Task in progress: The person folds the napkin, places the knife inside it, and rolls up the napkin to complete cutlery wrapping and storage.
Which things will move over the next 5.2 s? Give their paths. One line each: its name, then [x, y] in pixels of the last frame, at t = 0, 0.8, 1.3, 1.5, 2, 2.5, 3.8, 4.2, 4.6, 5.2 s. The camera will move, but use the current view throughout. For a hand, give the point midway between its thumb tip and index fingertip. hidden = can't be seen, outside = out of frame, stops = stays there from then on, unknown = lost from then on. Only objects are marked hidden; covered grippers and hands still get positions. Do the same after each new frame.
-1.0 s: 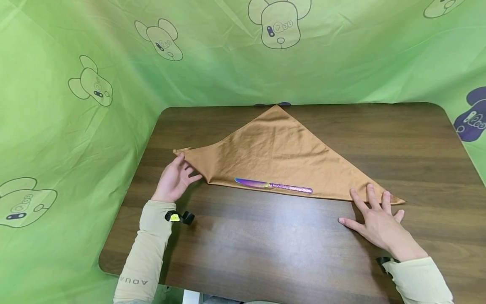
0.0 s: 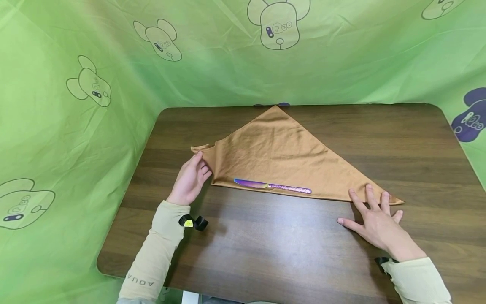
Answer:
left hand: [208, 152] [228, 152] [255, 158] [263, 159] [278, 163] [288, 169] [312, 184] [313, 192] [315, 204] [318, 204]

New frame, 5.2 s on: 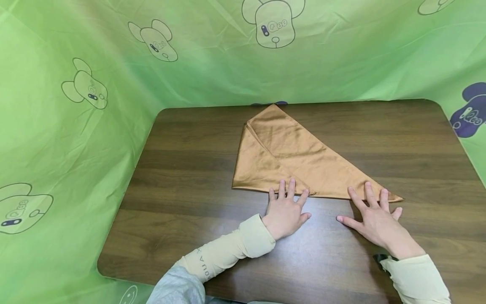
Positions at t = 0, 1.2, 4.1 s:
left hand: [316, 203] [287, 200] unknown
right hand: [349, 201] [350, 201] [412, 184]

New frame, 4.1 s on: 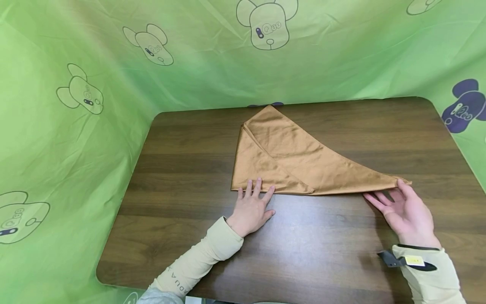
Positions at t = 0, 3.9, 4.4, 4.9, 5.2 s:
bronze satin napkin: [284, 158] [277, 157] [274, 156] [269, 156] [268, 156]
right hand: [407, 180] [353, 140] [334, 139] [312, 138] [298, 146]

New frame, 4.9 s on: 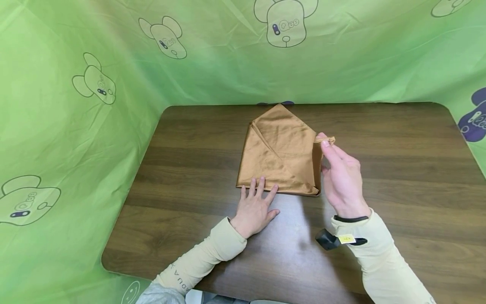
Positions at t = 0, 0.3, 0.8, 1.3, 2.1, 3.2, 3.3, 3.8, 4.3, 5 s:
right hand: [326, 139] [310, 146] [285, 159] [263, 170] [249, 178] [274, 180] [286, 183] [296, 194] [289, 198] [288, 207]

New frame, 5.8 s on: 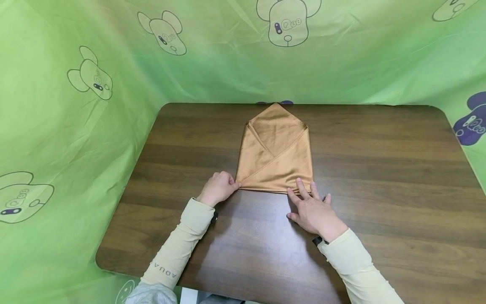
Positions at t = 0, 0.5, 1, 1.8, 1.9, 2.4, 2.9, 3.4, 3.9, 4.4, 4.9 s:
left hand: [241, 188] [259, 188] [253, 191] [249, 187] [249, 187] [248, 183] [246, 181] [243, 183] [241, 180] [247, 180] [245, 184]
right hand: [293, 203] [294, 203] [302, 205] [311, 193] [311, 193] [312, 191] [313, 189] [316, 191] [317, 185] [307, 194] [311, 193]

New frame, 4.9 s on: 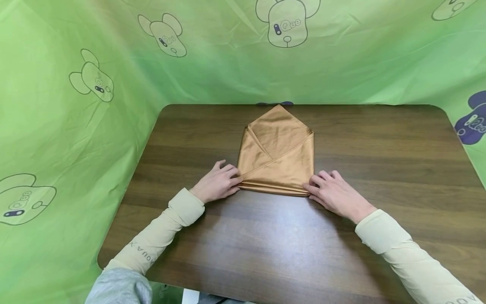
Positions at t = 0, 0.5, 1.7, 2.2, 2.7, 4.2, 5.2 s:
bronze satin napkin: [276, 155] [276, 154] [277, 151] [278, 151] [278, 151] [278, 146] [278, 144]
left hand: [246, 185] [242, 185] [244, 171] [248, 174] [248, 179] [245, 162] [244, 150]
right hand: [312, 193] [313, 190] [317, 178] [313, 180] [310, 184] [314, 169] [322, 157]

